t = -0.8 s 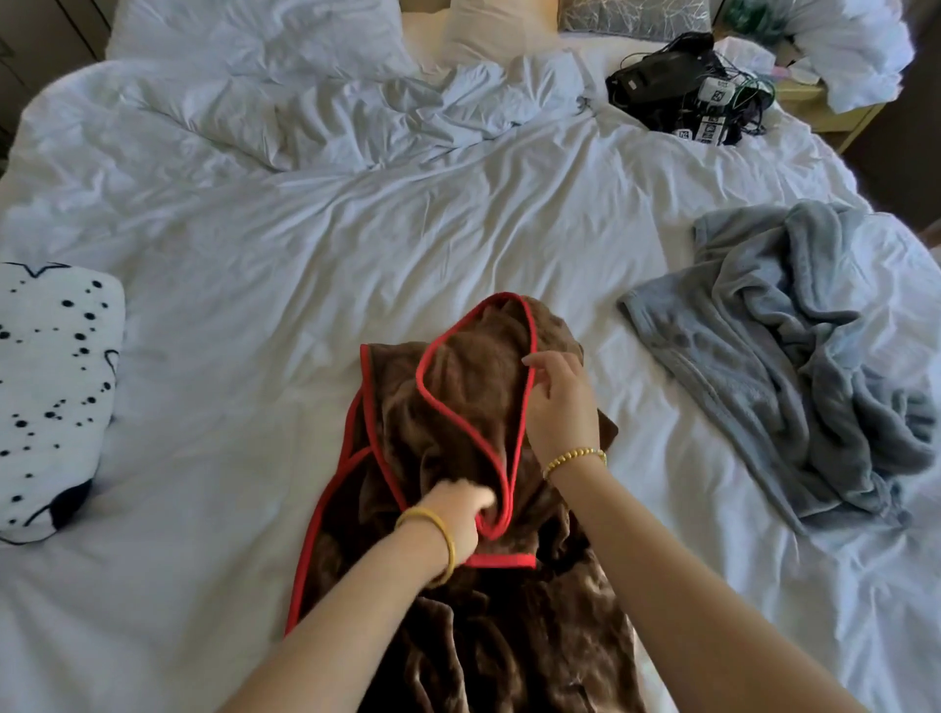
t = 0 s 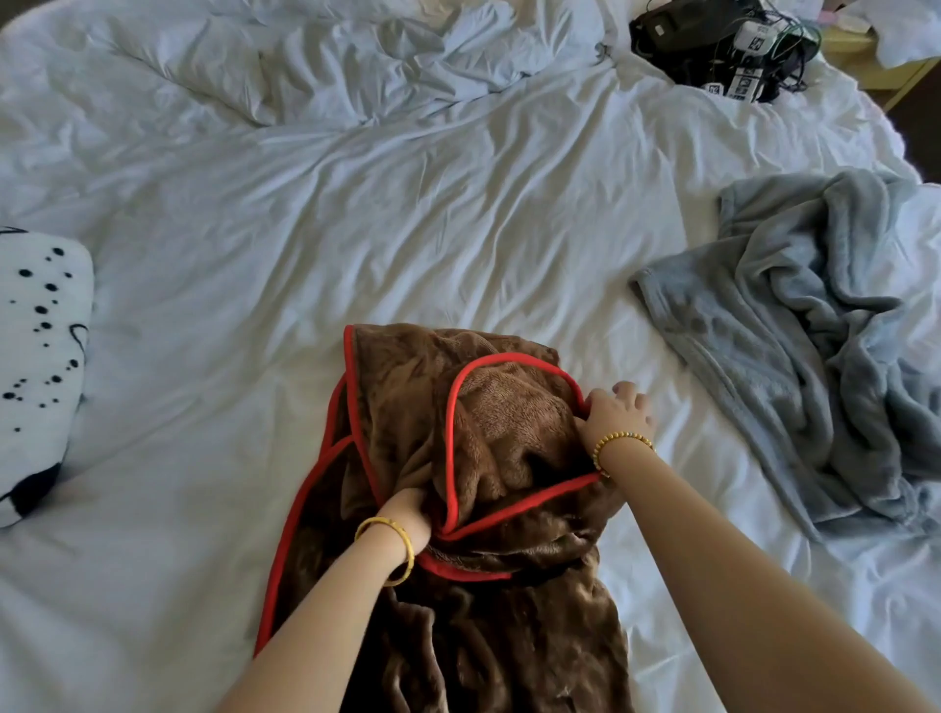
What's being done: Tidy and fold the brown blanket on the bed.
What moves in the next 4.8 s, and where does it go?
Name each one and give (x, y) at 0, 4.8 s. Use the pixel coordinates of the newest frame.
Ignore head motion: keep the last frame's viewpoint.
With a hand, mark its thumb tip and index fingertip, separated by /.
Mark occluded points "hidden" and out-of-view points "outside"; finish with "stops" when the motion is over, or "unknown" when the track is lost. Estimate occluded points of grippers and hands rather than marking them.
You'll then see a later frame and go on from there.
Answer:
brown blanket with red trim: (463, 566) (443, 359)
left hand: (426, 491)/(430, 467) (354, 85)/(359, 89)
right hand: (573, 412)/(594, 404) (568, 104)/(553, 116)

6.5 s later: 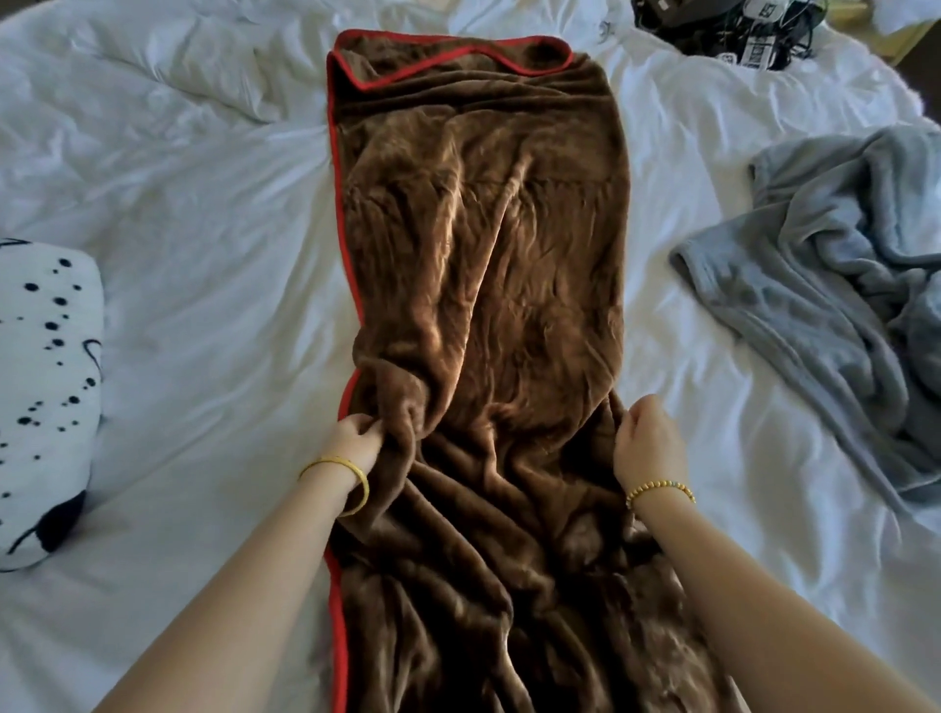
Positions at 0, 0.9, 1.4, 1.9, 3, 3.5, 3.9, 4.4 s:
brown blanket with red trim: (493, 441) (514, 421) (514, 407) (498, 394) (514, 382) (513, 376) (526, 390) (525, 401)
left hand: (387, 412)/(390, 420) (389, 428)/(397, 434) (411, 377)/(414, 392) (340, 387)/(345, 403) (351, 349)/(356, 369) (298, 332)/(298, 351) (399, 432)/(417, 404) (425, 458)/(424, 463)
right hand: (633, 411)/(630, 425) (709, 428)/(720, 404) (651, 363)/(647, 348) (649, 362)/(641, 360) (711, 336)/(707, 327) (718, 334)/(700, 354) (703, 461)/(681, 452) (685, 442)/(681, 457)

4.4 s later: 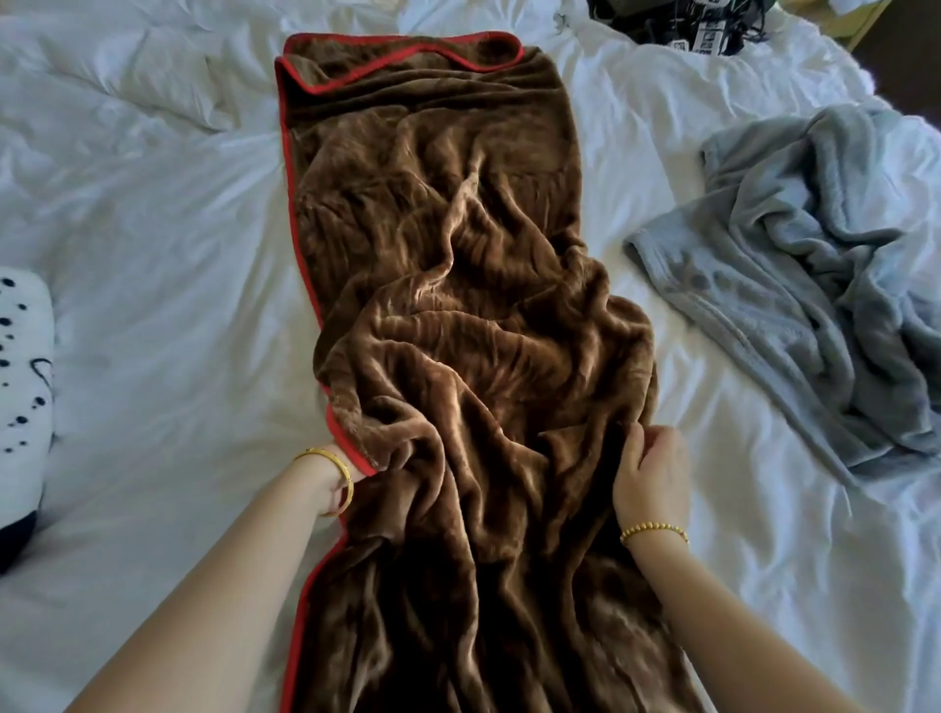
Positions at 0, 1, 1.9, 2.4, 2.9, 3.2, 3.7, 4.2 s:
brown blanket with red trim: (478, 397) (463, 442) (457, 428) (469, 451) (467, 513) (467, 513) (466, 596) (482, 642)
left hand: (380, 460)/(378, 465) (316, 502)/(322, 504) (296, 498)/(302, 495) (328, 582)/(342, 591) (342, 712)/outside unknown
right hand: (635, 428)/(634, 444) (691, 488)/(687, 462) (600, 427)/(589, 414) (634, 471)/(622, 497) (649, 657)/(651, 648) outside outside outside

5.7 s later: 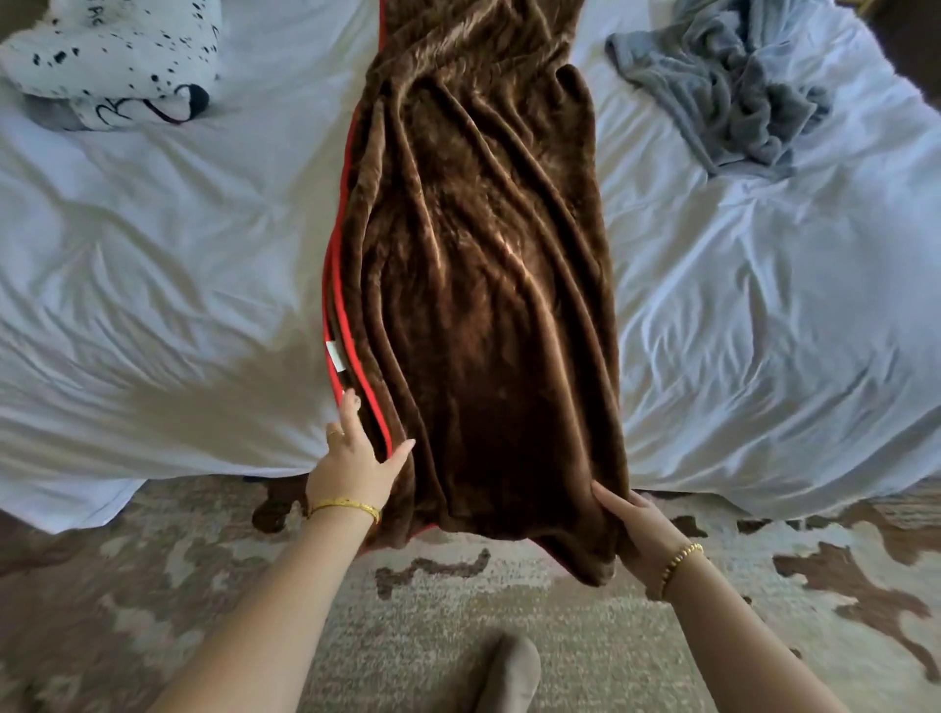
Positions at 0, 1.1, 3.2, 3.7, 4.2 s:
brown blanket with red trim: (470, 191) (460, 271) (527, 24) (497, 54) (507, 18)
left hand: (407, 437)/(346, 395) (257, 539)/(231, 537) unknown
right hand: (586, 485)/(572, 484) (635, 638)/(632, 631) outside (779, 38)/(760, 61) (663, 46)/(652, 45)

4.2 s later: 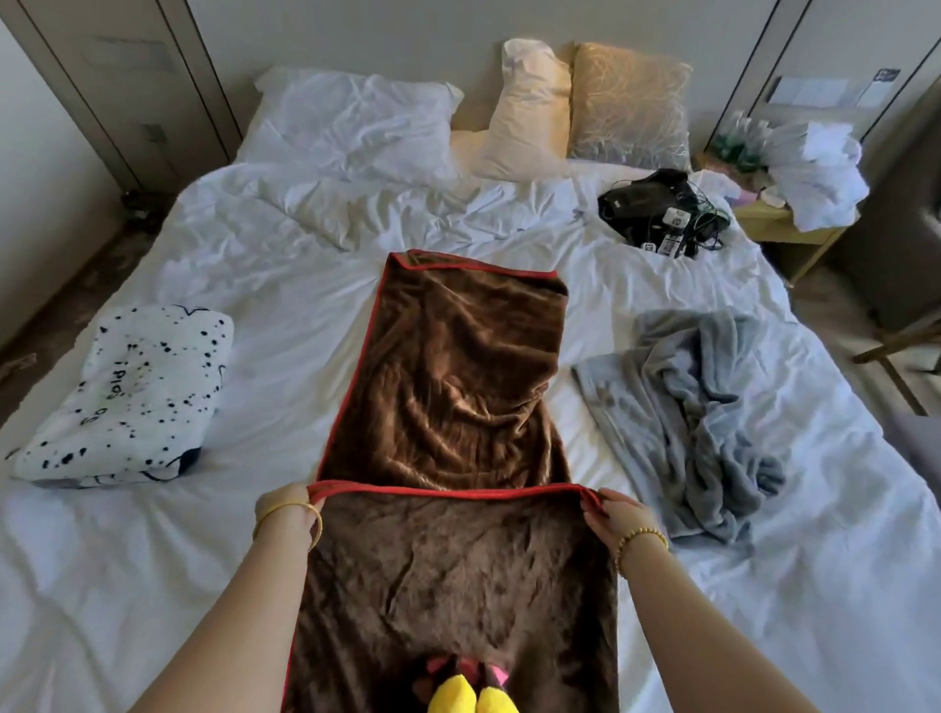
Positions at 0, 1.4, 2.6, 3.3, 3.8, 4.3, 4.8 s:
brown blanket with red trim: (453, 478) (467, 358) (455, 381) (453, 426) (420, 471) (392, 522) outside
left hand: (307, 495)/(314, 487) (456, 337)/(440, 324) (450, 341)/(440, 331) (406, 400)/(393, 391) (314, 359)/(313, 371) (244, 303)/(235, 233) outside
right hand: (598, 510)/(589, 495) (513, 307)/(528, 290) (479, 338)/(479, 324) (507, 373)/(493, 351) (597, 421)/(599, 403) (689, 323)/(707, 266) outside

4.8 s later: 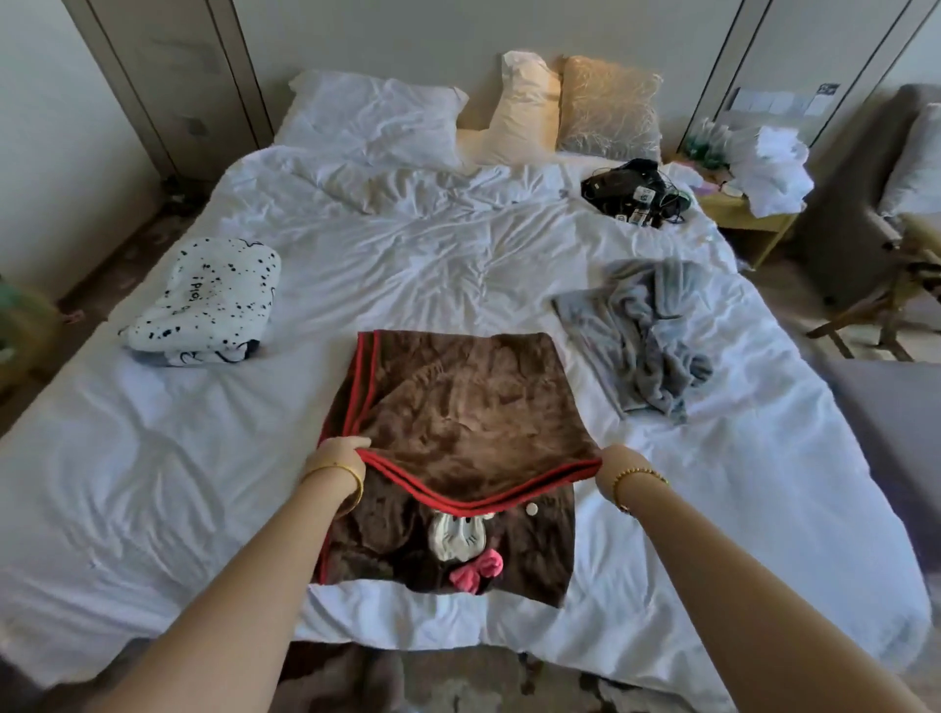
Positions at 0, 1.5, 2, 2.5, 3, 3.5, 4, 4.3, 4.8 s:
brown blanket with red trim: (456, 448) (449, 451) (434, 444) (440, 443) (445, 437) (448, 446) (454, 365) (462, 298) (461, 343)
left hand: (340, 454)/(367, 435) (370, 408)/(345, 411) (333, 396)/(322, 405) (382, 364)/(367, 372) (359, 356)/(337, 344) (406, 379)/(398, 368) (395, 277)/(395, 271) (375, 223)/(390, 210) (408, 374)/(416, 370)
right hand: (609, 469)/(598, 474) (462, 425)/(475, 412) (511, 396)/(521, 388) (517, 361)/(535, 379) (545, 364)/(562, 349) (488, 399)/(503, 390) (519, 285)/(522, 287) (534, 241)/(532, 242) (545, 366)/(542, 346)

